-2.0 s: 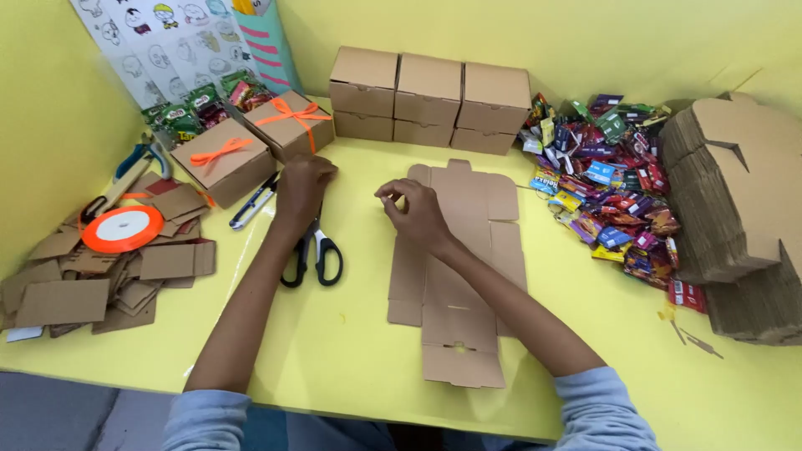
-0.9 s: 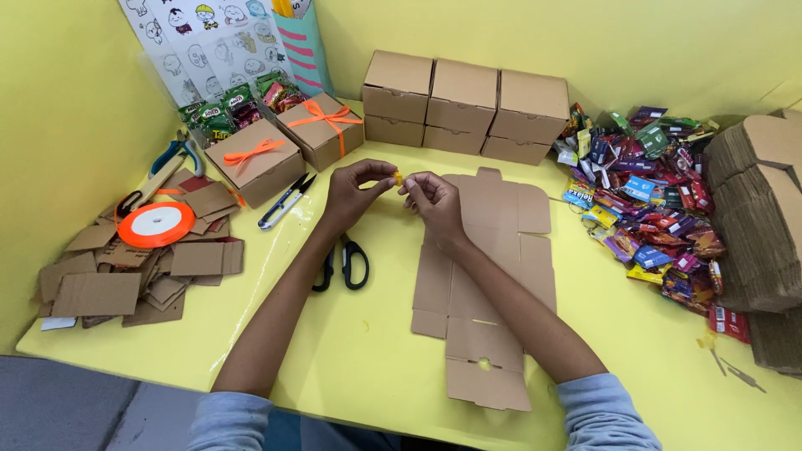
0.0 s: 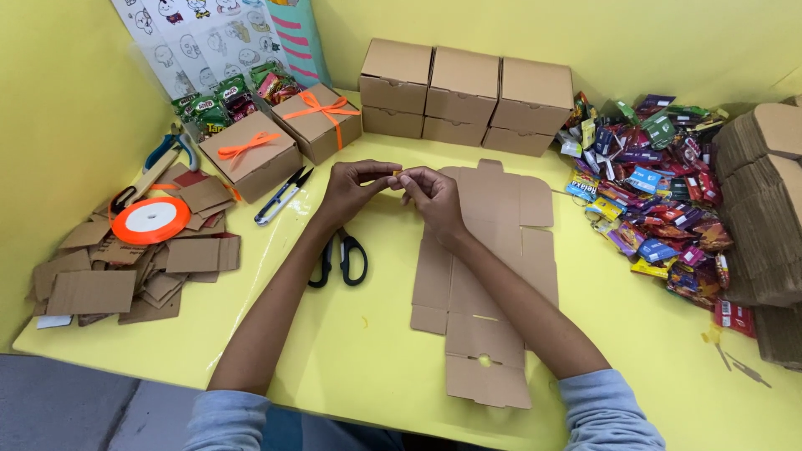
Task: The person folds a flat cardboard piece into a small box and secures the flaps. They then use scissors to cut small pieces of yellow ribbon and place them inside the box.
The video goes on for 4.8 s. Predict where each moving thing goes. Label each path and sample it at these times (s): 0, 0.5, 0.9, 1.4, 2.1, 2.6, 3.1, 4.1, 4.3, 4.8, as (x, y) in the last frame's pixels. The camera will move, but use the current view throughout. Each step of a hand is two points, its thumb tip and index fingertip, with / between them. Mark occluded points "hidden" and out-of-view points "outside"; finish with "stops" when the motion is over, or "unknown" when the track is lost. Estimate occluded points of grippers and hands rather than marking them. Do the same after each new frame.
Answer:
left hand: (397, 181)/(399, 165) (396, 179)/(398, 164) (394, 178)/(396, 164) (393, 176)/(396, 164) (391, 174)/(393, 163) (381, 168)/(383, 151) (388, 169)/(387, 153) (391, 172)/(383, 161) stops

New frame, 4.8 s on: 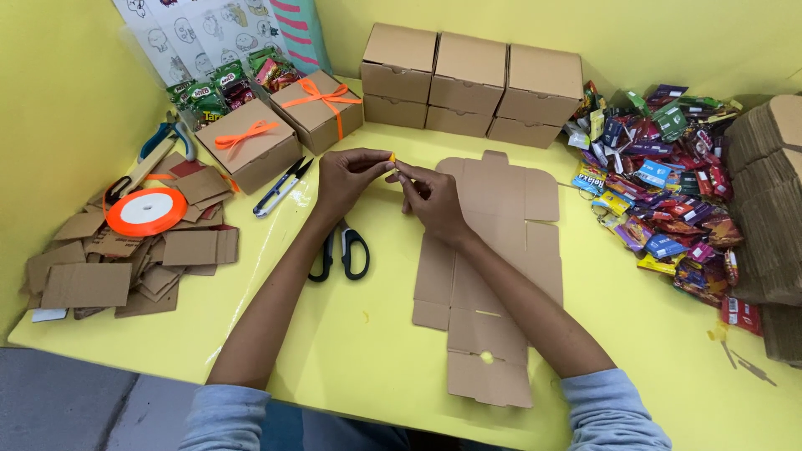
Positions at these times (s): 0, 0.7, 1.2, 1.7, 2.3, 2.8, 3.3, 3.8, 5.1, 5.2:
small yellow ribbon piece: (392, 158) (392, 164) (393, 167) (391, 168) (388, 168) (361, 153) (369, 161) (377, 177) (373, 170) (375, 166)
clear tape strip: hidden hidden hidden hidden (401, 173) (393, 156) (395, 165) (399, 176) (411, 148) (433, 125)
left hand: (393, 167)/(391, 152) (393, 163)/(392, 153) (391, 164)/(392, 153) (389, 164)/(389, 154) (387, 162)/(390, 159) (359, 146)/(361, 139) (367, 156)/(373, 149) (378, 167)/(391, 165) (394, 179)/(391, 165) (383, 166)/(386, 159)
right hand: (401, 179)/(391, 159) (407, 174)/(399, 169) (406, 172)/(402, 170) (405, 175)/(401, 173) (411, 176)/(410, 175) (424, 169)/(421, 160) (417, 172)/(421, 167) (407, 179)/(418, 172) (412, 147)/(430, 120) (436, 115)/(458, 89)

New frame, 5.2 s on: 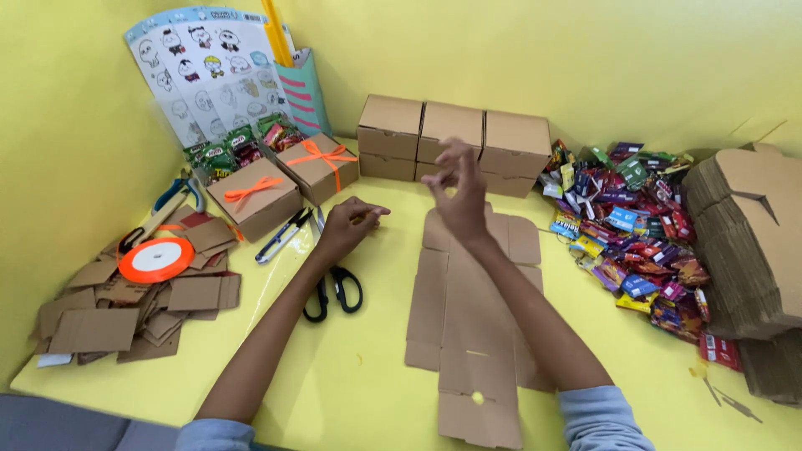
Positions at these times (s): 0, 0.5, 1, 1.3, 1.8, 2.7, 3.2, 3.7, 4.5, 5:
black-handled scissors: (327, 267) (327, 267) (327, 267) (327, 267) (327, 267) (364, 287) (383, 276) (381, 299) stops
small yellow ribbon piece: (373, 215) (372, 209) (373, 209) (377, 208) (358, 196) (313, 218) (318, 236) (350, 244) (363, 253) (364, 252)
clear tape strip: (425, 179) (497, 71) (506, 67) stops
left hand: (380, 216)/(383, 209) (374, 215)/(376, 198) (376, 214)/(378, 203) (379, 216)/(377, 202) (365, 199)/(355, 188) (314, 220)/(309, 210) (318, 236)/(309, 226) (347, 245)/(333, 235) (360, 256)/(345, 241) (360, 255)/(342, 242)
right hand: (427, 171)/(446, 149) (500, 73)/(498, 41) (511, 74)/(514, 40) (521, 69)/(551, 50) (381, 202)/(376, 199) (362, 312)/(379, 295) (373, 284)/(379, 291) (371, 303)/(374, 318) (369, 307)/(372, 319) (361, 310)/(371, 316)

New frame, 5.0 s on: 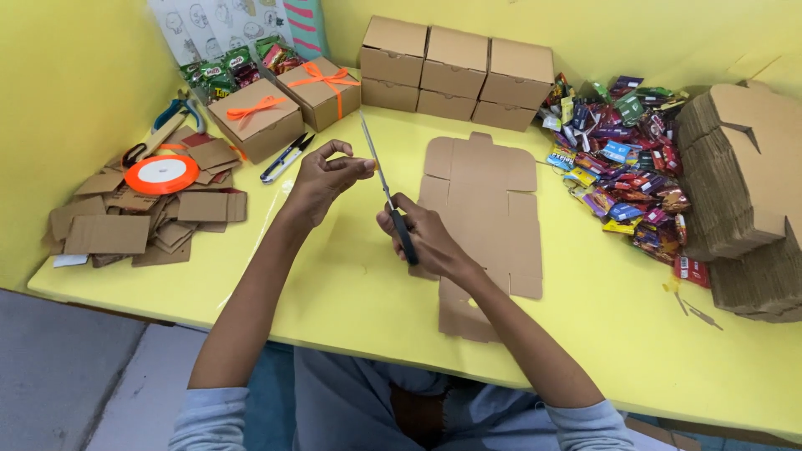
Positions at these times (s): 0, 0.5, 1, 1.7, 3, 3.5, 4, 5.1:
black-handled scissors: (391, 205) (389, 203) (390, 194) stops
small yellow ribbon piece: (375, 164) (373, 165) (379, 166) (380, 171) (369, 152) (368, 148) (372, 152) (382, 158)
left hand: (371, 166)/(353, 154) (370, 165)/(349, 155) (374, 171)/(353, 157) (377, 171)/(354, 161) (369, 154)/(363, 148) (367, 147)/(364, 140) (371, 149)/(352, 136) (382, 154)/(354, 145)
right hand: (374, 211)/(382, 221) (374, 217)/(386, 225) (378, 202)/(393, 224) (382, 204)/(399, 226) (386, 190)/(389, 220) (384, 192)/(384, 218) (382, 193)/(381, 217) (380, 198)/(384, 216)

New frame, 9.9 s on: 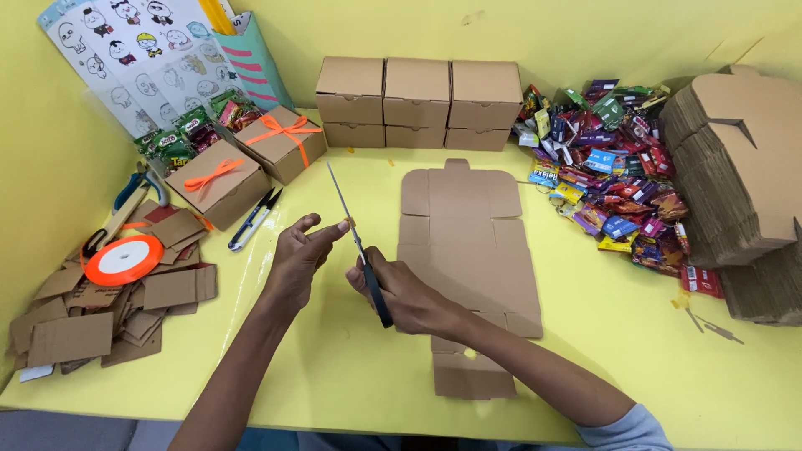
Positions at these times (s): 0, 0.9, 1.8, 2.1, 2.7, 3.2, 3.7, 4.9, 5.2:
black-handled scissors: (362, 252) (364, 251) (359, 251) (359, 250) (360, 253) (366, 254) (372, 260) (375, 261) (394, 227)
left hand: (348, 229)/(319, 222) (352, 235)/(325, 226) (345, 220)/(312, 223) (344, 220)/(311, 224) (345, 223)/(318, 225) (354, 230)/(327, 226) (360, 239)/(338, 236) (347, 238)/(340, 227) (329, 214)/(327, 204)
right hand: (347, 266)/(359, 283) (351, 265)/(366, 284) (345, 269)/(353, 280) (344, 269)/(356, 281) (343, 278)/(366, 285) (348, 269)/(373, 290) (350, 267)/(376, 294) (353, 265)/(372, 292) (377, 247)/(406, 253)

